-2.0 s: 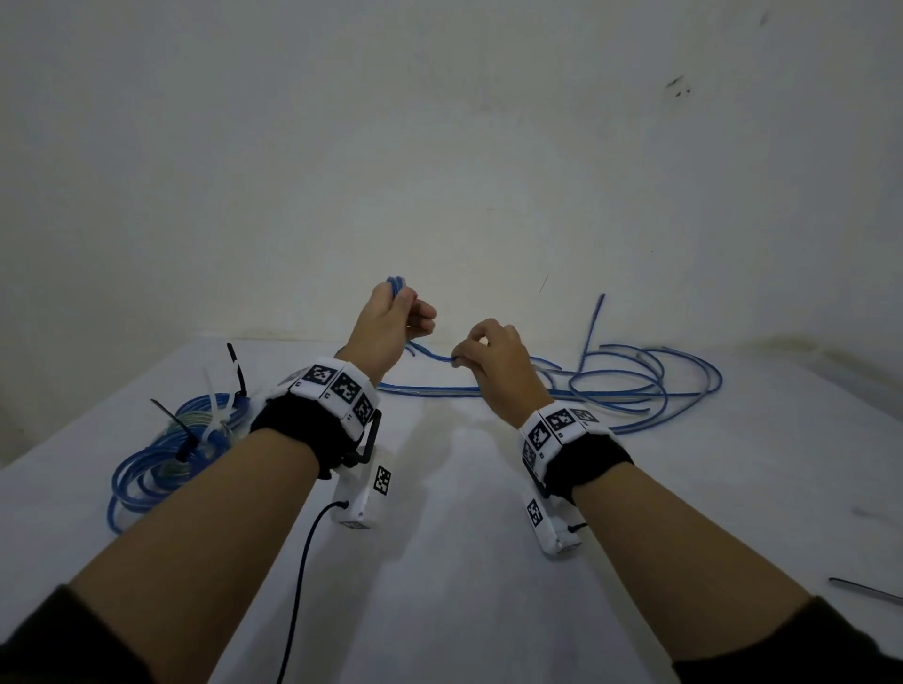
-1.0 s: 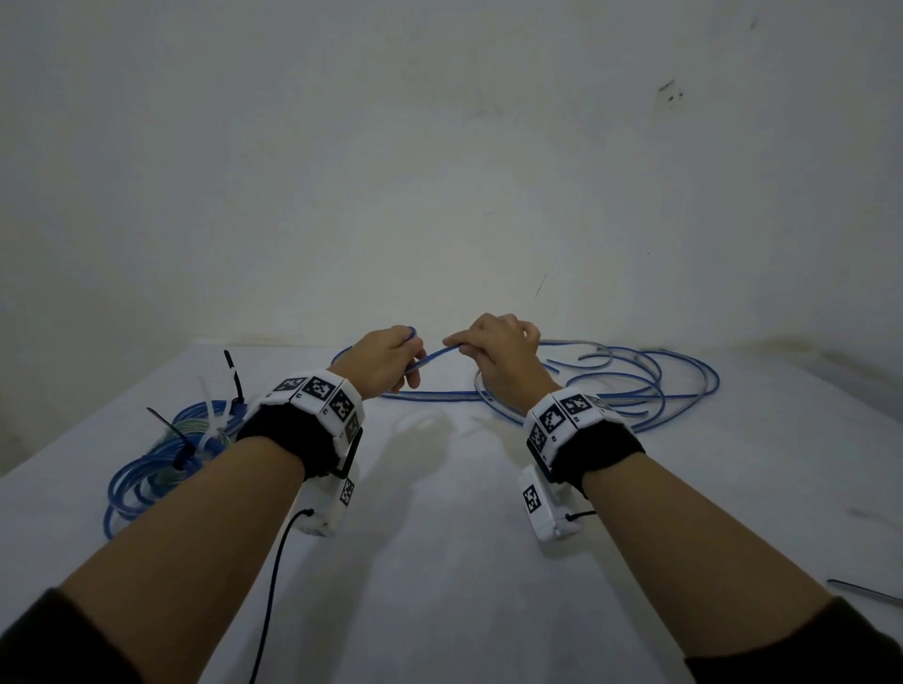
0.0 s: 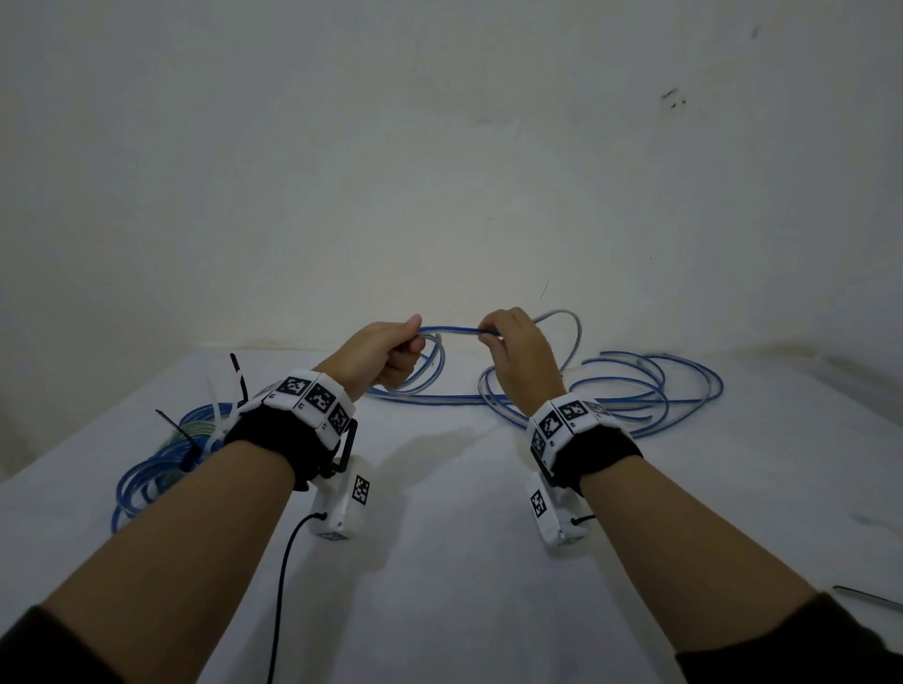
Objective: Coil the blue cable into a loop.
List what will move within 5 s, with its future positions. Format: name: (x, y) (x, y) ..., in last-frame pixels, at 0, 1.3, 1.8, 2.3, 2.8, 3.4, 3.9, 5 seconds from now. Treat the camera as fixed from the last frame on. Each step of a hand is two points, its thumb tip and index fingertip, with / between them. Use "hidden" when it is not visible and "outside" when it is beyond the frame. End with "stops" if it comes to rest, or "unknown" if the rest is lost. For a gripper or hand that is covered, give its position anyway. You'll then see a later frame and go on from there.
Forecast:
blue cable: (427, 353) (397, 311) (378, 311) (389, 330) (430, 358) (414, 361) (400, 336) (404, 336)
left hand: (418, 315)/(412, 348) (358, 280)/(366, 290) (372, 282)/(383, 293) (417, 331)/(411, 350) (425, 343)/(419, 373) (408, 317)/(413, 355) (376, 297)/(392, 317) (408, 283)/(416, 303)
right hand: (487, 334)/(483, 335) (463, 358)/(448, 337) (464, 369)/(457, 379) (458, 367)/(461, 362) (462, 348)/(462, 354) (475, 333)/(467, 343) (483, 355)/(485, 345) (416, 370)/(417, 382)

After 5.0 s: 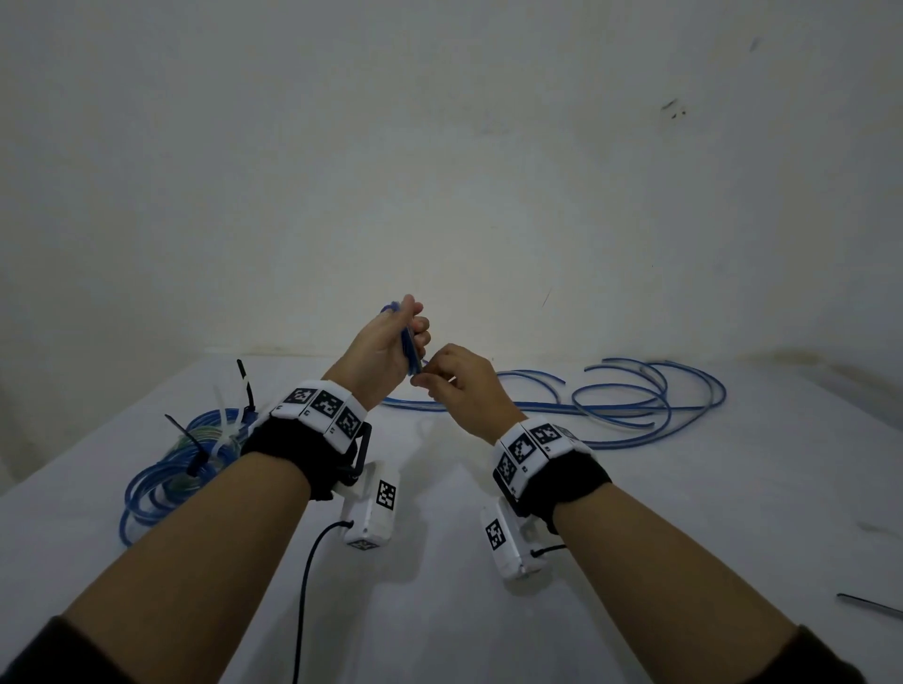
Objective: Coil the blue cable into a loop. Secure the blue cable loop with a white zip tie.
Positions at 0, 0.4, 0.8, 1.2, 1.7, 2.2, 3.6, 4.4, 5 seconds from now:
blue cable: (408, 343) (417, 346) (473, 378) (562, 402) (766, 460) (863, 574) (774, 494) (482, 399) (405, 377)
white zip tie: hidden hidden hidden hidden hidden hidden (899, 467) (513, 347) (412, 308)
left hand: (412, 291)/(420, 310) (424, 307)/(430, 336) (476, 322)/(484, 359) (560, 330)/(568, 373) (756, 399)/(776, 433) (858, 507)/(877, 552) (768, 437)/(782, 475) (461, 343)/(469, 369) (396, 321)/(396, 337)
right hand: (419, 376)/(421, 388) (439, 350)/(443, 347) (488, 338)/(473, 316) (573, 365)/(577, 361) (770, 407)/(780, 411) outside outside/(890, 445) (511, 358)/(507, 351) (414, 316)/(413, 325)

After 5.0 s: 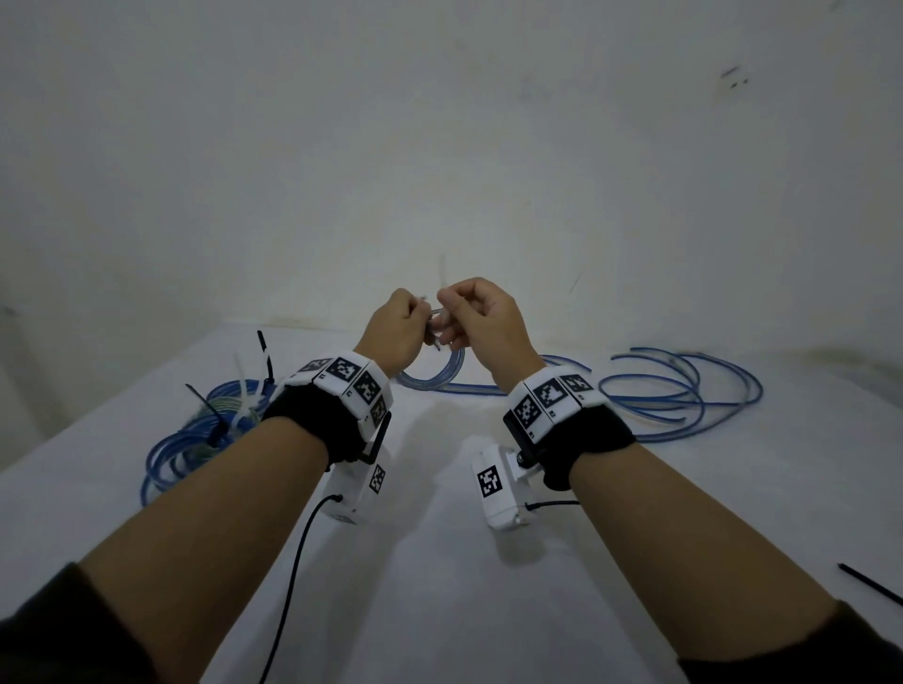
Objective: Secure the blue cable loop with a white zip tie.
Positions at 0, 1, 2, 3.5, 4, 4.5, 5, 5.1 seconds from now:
blue cable: (430, 358) (394, 348) (380, 371) (421, 390) (431, 400) (430, 407) (363, 362) (349, 353)
white zip tie: (442, 285) (403, 290) (392, 318) (451, 347) (455, 356) (455, 356) (365, 381) (345, 387)
left hand: (424, 299)/(423, 315) (386, 279)/(385, 282) (383, 316)/(383, 316) (438, 343)/(443, 353) (446, 346)/(441, 366) (447, 359)/(441, 372) (356, 286)/(364, 309) (331, 286)/(354, 312)
right hand: (444, 294)/(443, 303) (416, 292)/(417, 291) (402, 315)/(399, 323) (464, 319)/(456, 327) (449, 320)/(450, 336) (447, 325)/(449, 341) (370, 289)/(376, 304) (348, 290)/(368, 300)

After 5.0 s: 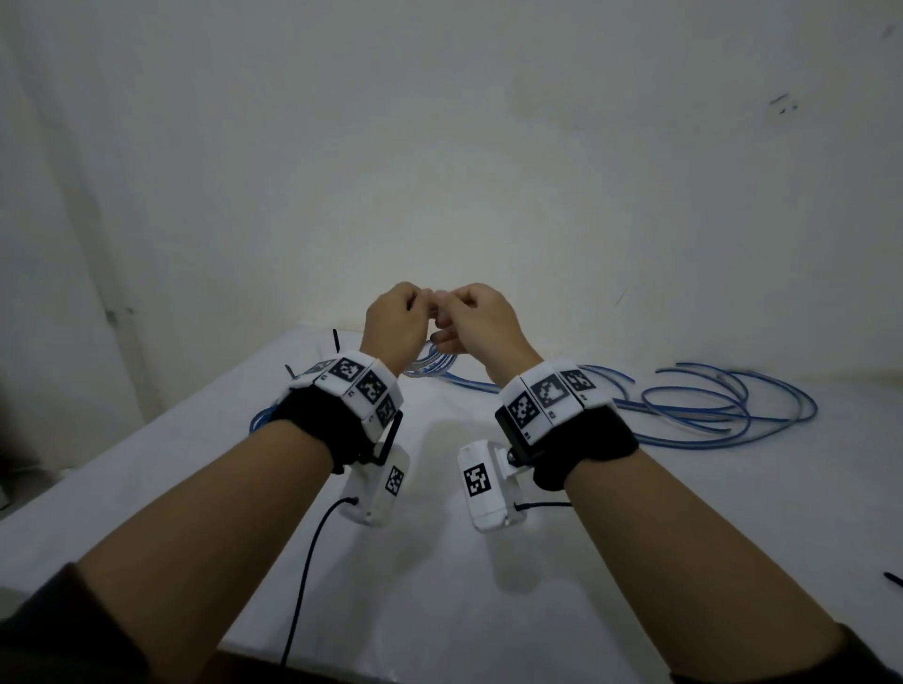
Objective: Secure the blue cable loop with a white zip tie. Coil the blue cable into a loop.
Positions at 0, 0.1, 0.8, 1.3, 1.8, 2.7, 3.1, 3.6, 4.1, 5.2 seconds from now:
blue cable: (427, 353) (416, 346) (248, 448) (255, 471) (290, 456) stops
white zip tie: (428, 369) (412, 373) (287, 399) (291, 429) (291, 427) (291, 427) (291, 427) (291, 427) hidden hidden
blue cable: (677, 420) (677, 420) (677, 420) (677, 420) (677, 420) (677, 420) (607, 380) (608, 299) (604, 292) (578, 309)
left hand: (427, 288)/(432, 307) (407, 286)/(425, 308) (262, 405)/(256, 411) (264, 436)/(251, 435) (315, 293)/(307, 305) (570, 355)/(561, 344) (576, 361)/(572, 349) (565, 328)/(556, 292) (501, 322)/(491, 335) (447, 308)/(440, 320)
right hand: (439, 289)/(442, 304) (422, 289)/(436, 299) (280, 412)/(289, 418) (293, 444)/(297, 436) (383, 373)/(387, 381) (609, 421)/(614, 423) (613, 383)/(609, 390) (614, 298)/(612, 298) (631, 298)/(625, 302) (610, 316)/(604, 323)

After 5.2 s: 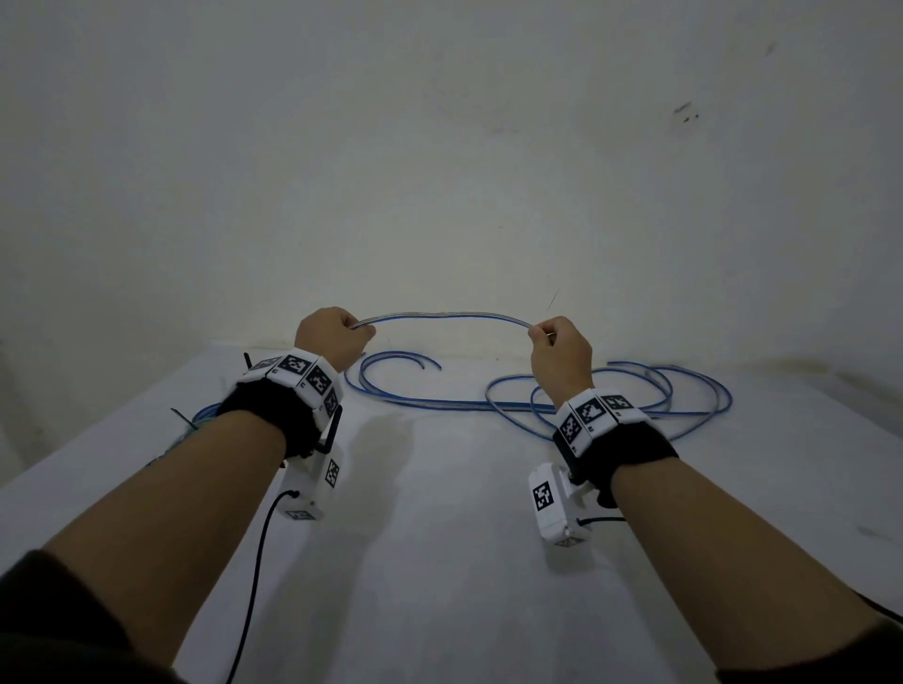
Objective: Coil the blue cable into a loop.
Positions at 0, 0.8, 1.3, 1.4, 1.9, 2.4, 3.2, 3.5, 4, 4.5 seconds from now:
blue cable: (508, 319) (484, 302) (481, 313) (482, 312) (481, 310) (476, 301) (455, 293) (457, 275) (453, 268) (446, 244)
left hand: (367, 325)/(360, 340) (350, 289)/(340, 318) (334, 286)/(358, 290) (335, 280)/(358, 286) (352, 299)/(333, 311) (341, 265)/(340, 279) (320, 255)/(344, 277) (335, 262)/(349, 289) (336, 253)/(352, 276) (334, 235)/(357, 244)
right hand: (538, 325)/(534, 333) (527, 318)/(521, 325) (535, 339)/(520, 341) (537, 337)/(521, 339) (529, 330)/(521, 337) (525, 327)/(515, 332) (484, 319)/(489, 318) (499, 312)/(505, 317) (504, 321)/(507, 330) (494, 311)/(496, 315)

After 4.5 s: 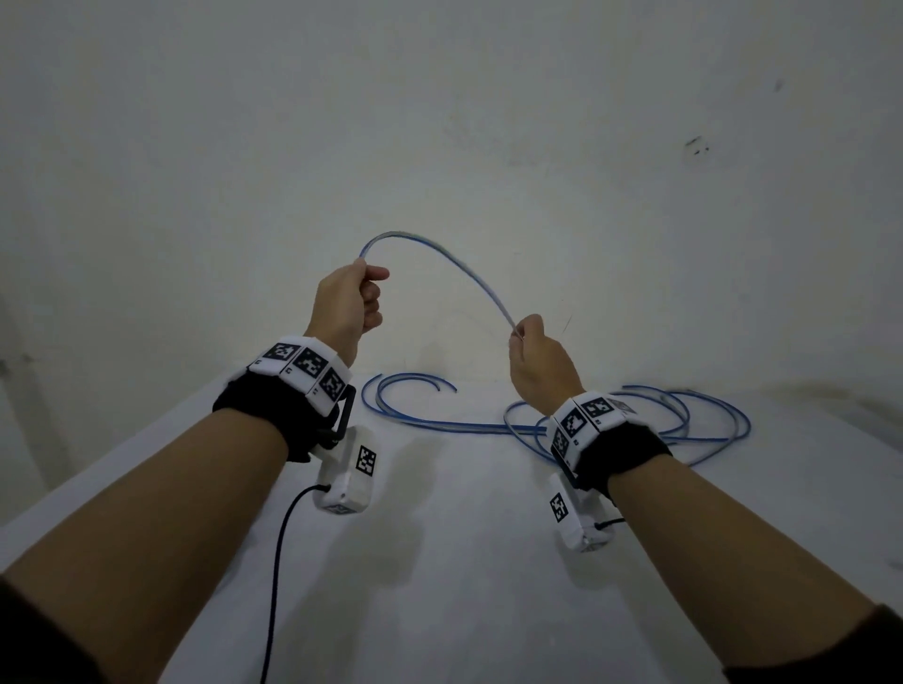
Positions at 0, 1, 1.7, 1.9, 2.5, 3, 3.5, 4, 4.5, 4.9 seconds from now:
blue cable: (473, 275) (468, 346) (472, 326) (459, 324) (470, 344) (515, 373) (503, 383) (485, 376) (477, 359) (489, 353)
left hand: (362, 265)/(384, 273) (458, 328)/(458, 361) (434, 310)/(445, 317) (430, 307)/(441, 310) (483, 350)/(483, 361) (507, 364)/(504, 393) (499, 356)/(493, 389) (461, 353)/(470, 366) (460, 345)/(475, 348) (496, 359)/(512, 367)
right hand: (513, 337)/(515, 340) (483, 333)/(476, 346) (534, 364)/(524, 354) (538, 388)/(527, 383) (508, 384)/(497, 393) (516, 373)/(516, 368) (522, 366)/(516, 364) (558, 376)/(552, 375) (579, 375)/(575, 377) (534, 394)/(521, 382)

